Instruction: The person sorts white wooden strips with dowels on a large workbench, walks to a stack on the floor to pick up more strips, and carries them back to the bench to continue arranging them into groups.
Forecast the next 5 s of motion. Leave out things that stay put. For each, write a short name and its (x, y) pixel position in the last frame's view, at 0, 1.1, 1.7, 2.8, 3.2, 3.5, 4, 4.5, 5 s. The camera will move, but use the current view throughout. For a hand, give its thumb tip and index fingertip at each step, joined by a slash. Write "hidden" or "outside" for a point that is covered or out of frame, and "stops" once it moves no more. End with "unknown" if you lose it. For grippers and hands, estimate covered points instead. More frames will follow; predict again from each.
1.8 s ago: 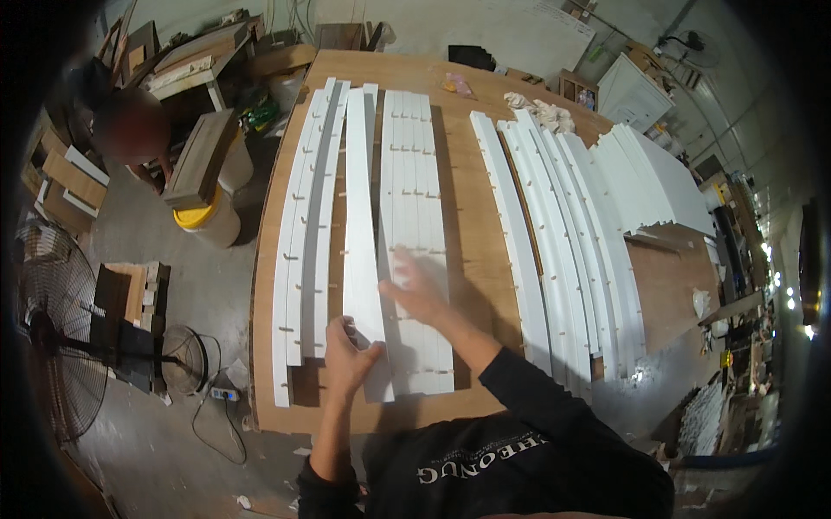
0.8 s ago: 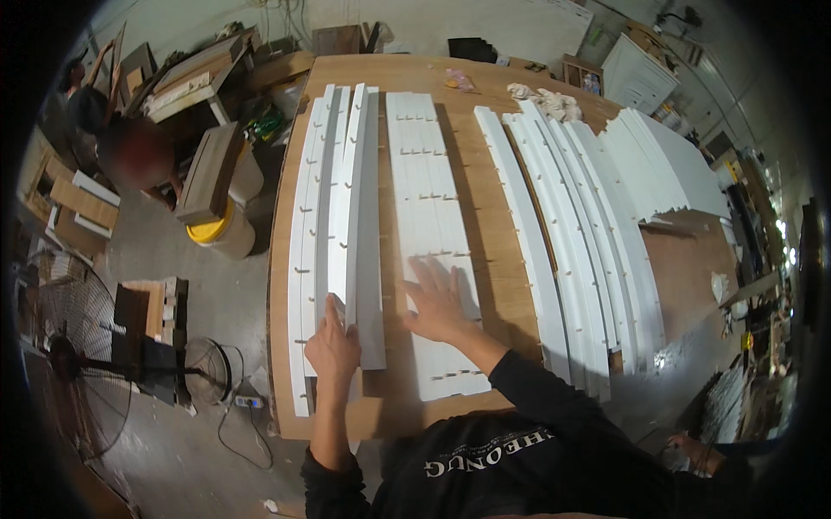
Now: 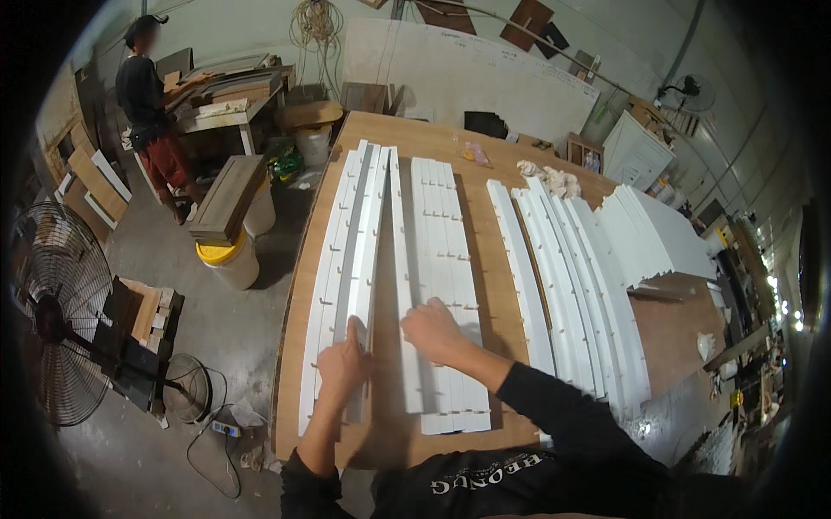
white strip with dowels: (364, 266) (404, 267) (404, 267) (397, 263) (388, 267) (399, 290) (390, 297) (401, 305) (396, 298)
white strip with dowels: (404, 275) (623, 298) (556, 276) (432, 306) (467, 303) (417, 291) (408, 301) stops
row of white doweled strips: (444, 285) (444, 285) (444, 285) (444, 285) (444, 285) (444, 285) (444, 285) (443, 307) (434, 309)
left hand: (364, 357)/(345, 317) (550, 293)/(583, 256) (476, 248)/(481, 203) (388, 362)/(380, 338) (390, 367)/(382, 340) (389, 400)/(388, 373) (399, 404)/(380, 381) (399, 409)/(393, 389) (355, 390)/(337, 359)
right hand: (408, 332)/(413, 334) (699, 355)/(688, 285) (669, 371)/(691, 328) (432, 420)/(426, 420) (497, 398)/(478, 387) (421, 394)/(409, 386) (474, 372)/(482, 336) (471, 379)/(476, 349) (463, 381)/(471, 351)

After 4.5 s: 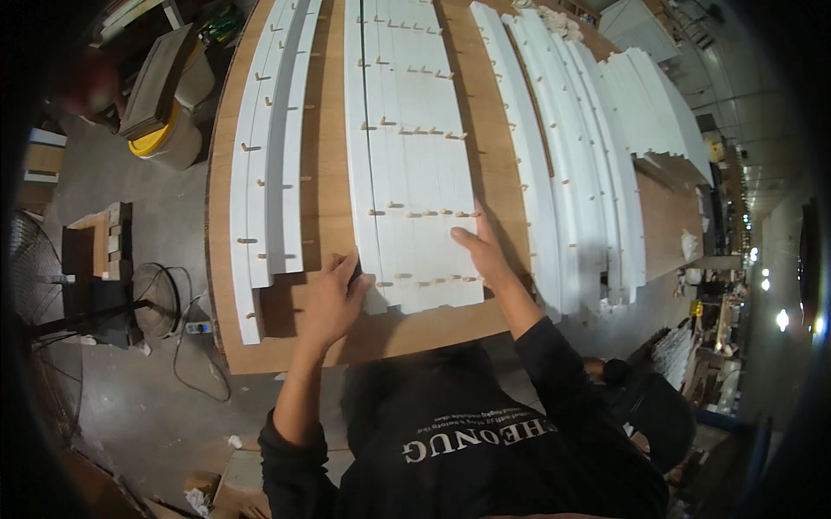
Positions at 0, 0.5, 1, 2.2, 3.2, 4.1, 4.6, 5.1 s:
row of white doweled strips: (418, 136) (410, 138) (407, 121) (393, 125) (356, 104) (390, 126) stops
white strip with dowels: hidden hidden hidden hidden hidden (508, 166) (498, 153) (490, 157)
white strip with dowels: (526, 143) (526, 143) (526, 143) (526, 143) (526, 143) (520, 175) (514, 165) (500, 172)
left hand: (365, 280)/(355, 252) (306, 262)/(276, 224) (302, 241)/(298, 232) (288, 290)/(236, 246) (248, 256)/(226, 225) (490, 303)/(474, 272) (522, 295)/(492, 259) (480, 321)/(465, 291)
right hand: (455, 233)/(461, 195) (446, 237)/(454, 196) (440, 230)/(451, 193) (450, 230)/(460, 197) (373, 218)/(401, 172) (502, 276)/(538, 229) (518, 262)/(516, 231) (494, 259)/(494, 218)

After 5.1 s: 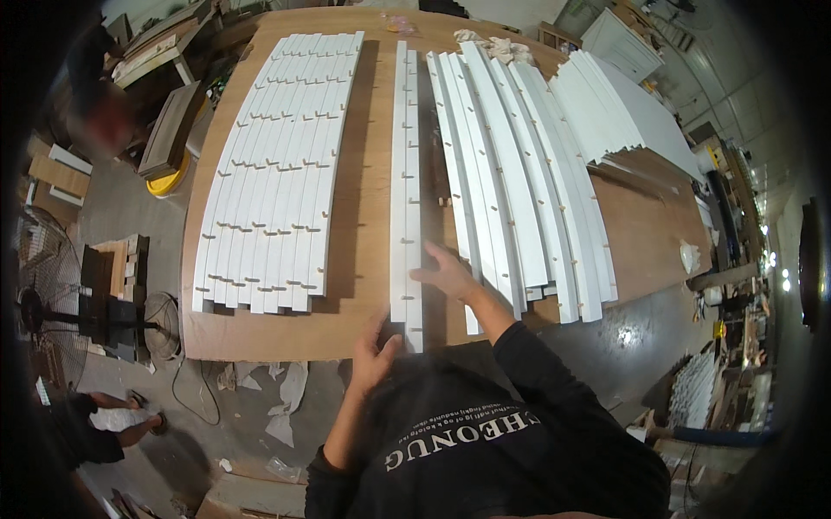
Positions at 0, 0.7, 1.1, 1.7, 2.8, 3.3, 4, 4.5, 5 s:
white strip with dowels: (399, 179) (378, 166) (362, 169) (345, 153) (343, 154) stops
white strip with dowels: (414, 192) (402, 187) (385, 184) (360, 164) (381, 171) (383, 175) (384, 177) (379, 168) (352, 163)
left hand: (397, 335)/(386, 307) (367, 300)/(364, 297) (345, 329)/(342, 318) (333, 293)/(323, 270) (320, 329)/(311, 316) (326, 302)/(318, 286) (357, 322)/(352, 313) (389, 338)/(377, 322) (357, 348)/(354, 339)
right hand: (411, 274)/(420, 239) (399, 261)/(410, 213) (375, 262)/(392, 213) (347, 250)/(367, 208) (375, 251)/(391, 218) (377, 252)/(396, 219) (396, 233)/(396, 221) (365, 245)/(387, 212) (333, 223)/(361, 204)

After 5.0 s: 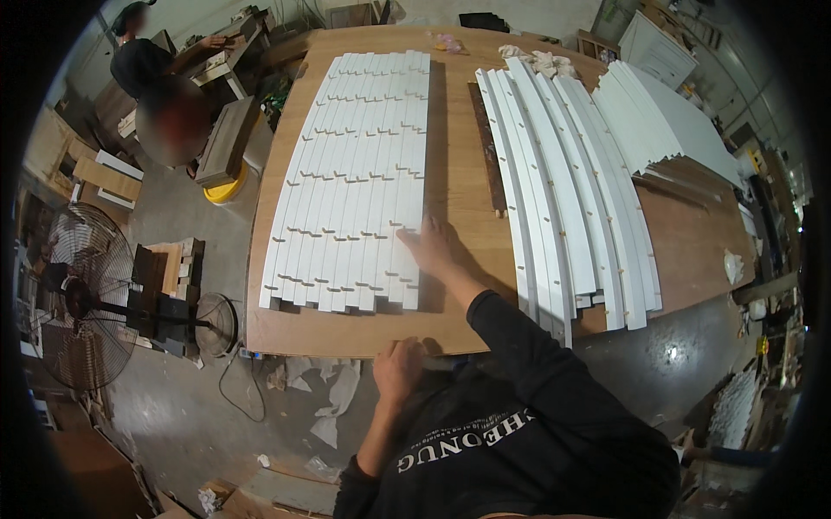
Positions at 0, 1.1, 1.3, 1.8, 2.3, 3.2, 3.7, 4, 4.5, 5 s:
white strip with dowels: (508, 188) (458, 204) (507, 187) (567, 206) hidden hidden hidden hidden hidden hidden
left hand: (416, 348)/(414, 340) (480, 331)/(466, 293) (514, 328)/(508, 293) (489, 223)/(479, 203) (502, 181)/(499, 163) (484, 215)/(470, 195) (480, 251)/(477, 249) (522, 318)/(519, 319) (687, 389)/(688, 386) (724, 355)/(725, 352)
right hand: (398, 232)/(423, 215) (453, 287)/(465, 259) (494, 280)/(516, 245) (554, 280)/(578, 244) (539, 271)/(558, 239) (621, 321)/(624, 305) (640, 351)/(638, 346) (644, 387)/(647, 387) (670, 426)/(668, 427) (708, 384)/(709, 387)

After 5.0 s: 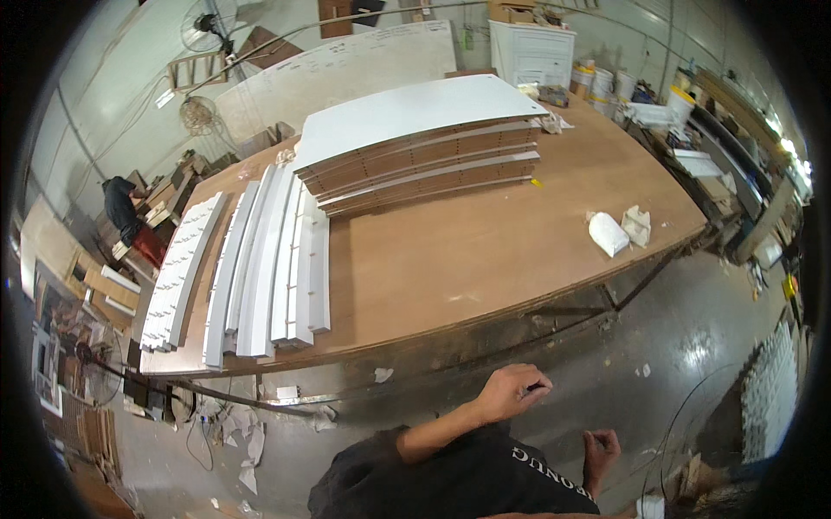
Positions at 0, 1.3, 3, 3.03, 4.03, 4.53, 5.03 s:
left hand: (543, 392)/(545, 386) (623, 422)/(623, 423) (717, 348)/(716, 349) (722, 350)/(721, 350) unknown
right hand: (587, 435)/(592, 439) (653, 456)/(652, 454) (616, 472)/(609, 473) (620, 470)/(612, 472) (752, 440)/(748, 444) unknown

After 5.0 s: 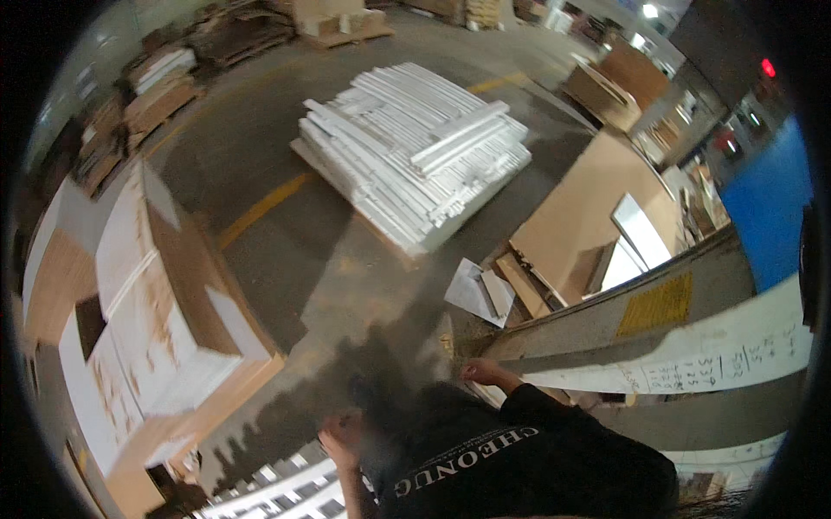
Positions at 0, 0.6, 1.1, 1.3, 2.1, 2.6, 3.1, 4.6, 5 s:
bundle of white doweled strips: hidden (453, 129) (453, 129) (453, 129) (457, 122) (465, 111) (459, 134) (463, 141) (459, 143)
left hand: (354, 414)/(351, 415) (370, 189)/(366, 192) (399, 135)/(397, 136) (418, 140)/(417, 132) (429, 141)/(429, 128) (424, 144)/(423, 133) (416, 170)/(409, 158) (425, 149)/(422, 158) (436, 143)/(427, 153)
right hand: (462, 378)/(467, 376) (447, 241)/(450, 246) (461, 217)/(466, 222) (451, 206)/(455, 205) (448, 138)/(449, 139) (465, 120)/(456, 121) (463, 142)/(458, 151) (458, 152)/(451, 157) (449, 170)/(442, 174)

